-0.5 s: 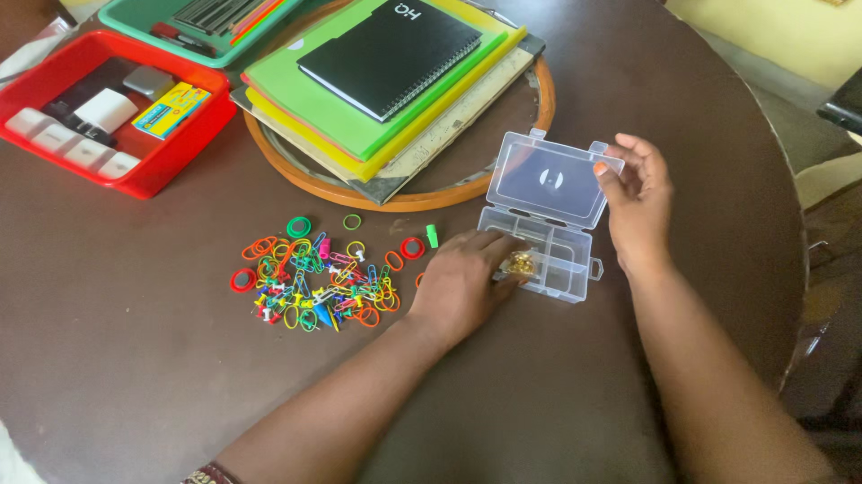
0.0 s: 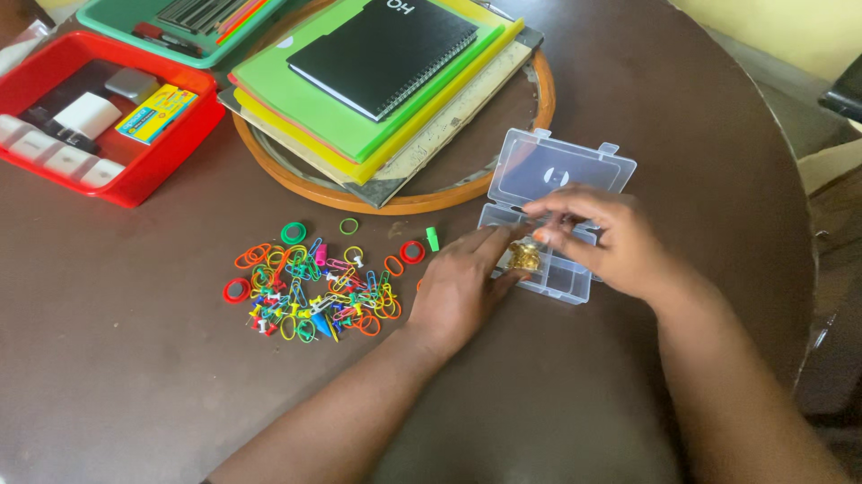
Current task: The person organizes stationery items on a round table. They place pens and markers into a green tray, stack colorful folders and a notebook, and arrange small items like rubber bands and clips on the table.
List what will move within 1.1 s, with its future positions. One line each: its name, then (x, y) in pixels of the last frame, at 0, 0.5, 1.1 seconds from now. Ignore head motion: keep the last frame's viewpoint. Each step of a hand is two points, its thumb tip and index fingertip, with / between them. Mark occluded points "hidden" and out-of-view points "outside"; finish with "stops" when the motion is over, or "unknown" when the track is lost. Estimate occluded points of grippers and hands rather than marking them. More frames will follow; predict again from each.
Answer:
small packet of gold pins: (525, 257) (572, 265) (569, 276)
left hand: (524, 277)/(521, 227) (525, 297)/(523, 258) (516, 285)/(515, 273)
right hand: (546, 236)/(536, 212) (585, 249)/(564, 232) (575, 262)/(563, 236)

